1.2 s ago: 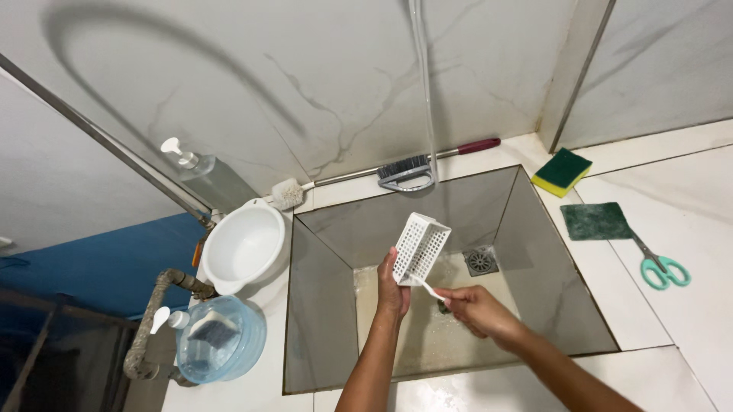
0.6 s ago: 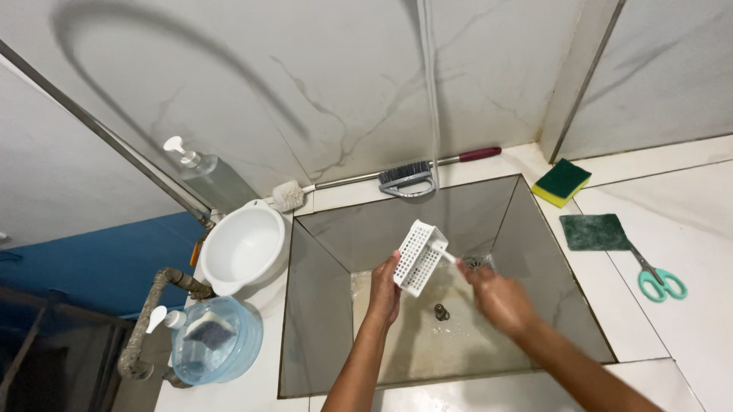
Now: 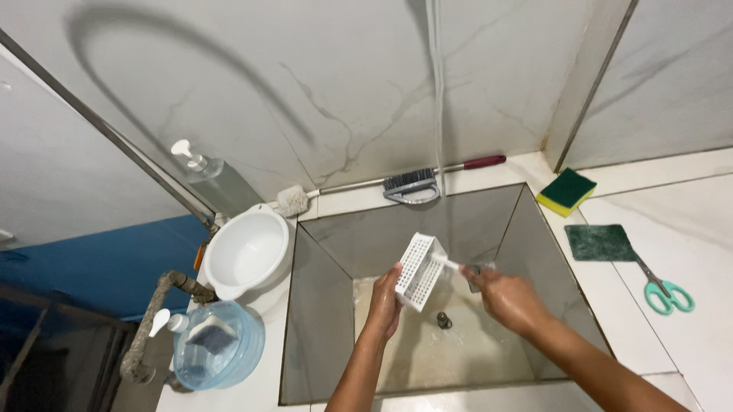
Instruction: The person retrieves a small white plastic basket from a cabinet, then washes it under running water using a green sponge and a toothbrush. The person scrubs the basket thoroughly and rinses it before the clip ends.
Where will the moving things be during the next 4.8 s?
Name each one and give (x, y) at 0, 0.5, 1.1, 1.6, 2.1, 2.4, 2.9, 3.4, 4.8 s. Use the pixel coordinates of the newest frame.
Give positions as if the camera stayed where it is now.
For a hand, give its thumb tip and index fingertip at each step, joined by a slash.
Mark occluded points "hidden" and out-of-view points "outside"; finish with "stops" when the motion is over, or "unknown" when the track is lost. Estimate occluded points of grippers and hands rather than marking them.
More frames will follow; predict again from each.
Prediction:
small white plastic basket: (420, 271) (424, 286) (443, 224) (454, 213) (471, 225) (496, 229) (446, 254) (440, 260) (442, 235)
white and orange toothbrush: (458, 268) (462, 260) (457, 222) (476, 236) (511, 225) (518, 207) (486, 236) (460, 239) (429, 183)
left hand: (398, 265)/(413, 266) (398, 273)/(412, 276) (423, 221)/(446, 214) (433, 210)/(457, 202) (451, 206)/(451, 214) (481, 210)/(490, 224) (424, 216)/(443, 229) (417, 218)/(436, 235) (418, 209)/(436, 203)
right hand: (490, 287)/(460, 266) (492, 285)/(455, 263) (470, 229)/(467, 226) (488, 259)/(480, 231) (506, 240)/(512, 225) (510, 221)/(507, 224) (493, 246)/(485, 251) (479, 277)/(458, 257) (428, 199)/(426, 199)

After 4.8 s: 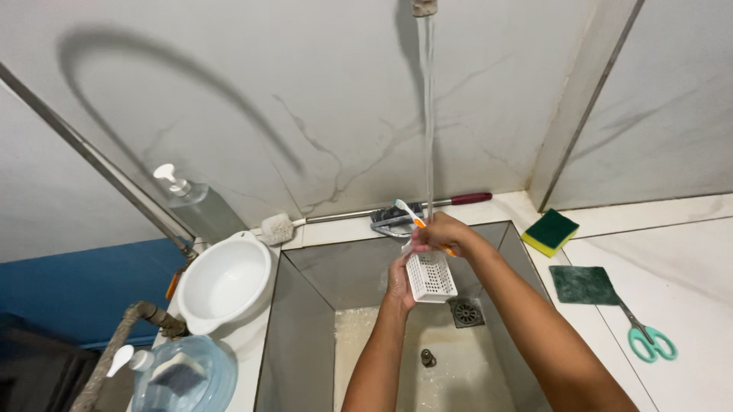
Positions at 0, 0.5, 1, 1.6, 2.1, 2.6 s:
small white plastic basket: (431, 276) (430, 271) (423, 299) (419, 310) (421, 315) (419, 291)
white and orange toothbrush: (419, 222) (420, 212) (449, 285) (420, 306) (422, 312) (515, 288)
left hand: (407, 248)/(425, 242) (405, 235)/(433, 239) (399, 270)/(429, 277) (378, 300)/(399, 276) (384, 305)/(405, 285) (386, 264)/(412, 268)
right hand: (417, 238)/(415, 238) (422, 225)/(418, 227) (474, 301)/(451, 281) (434, 341)/(425, 300) (445, 350)/(433, 310) (530, 313)/(521, 297)

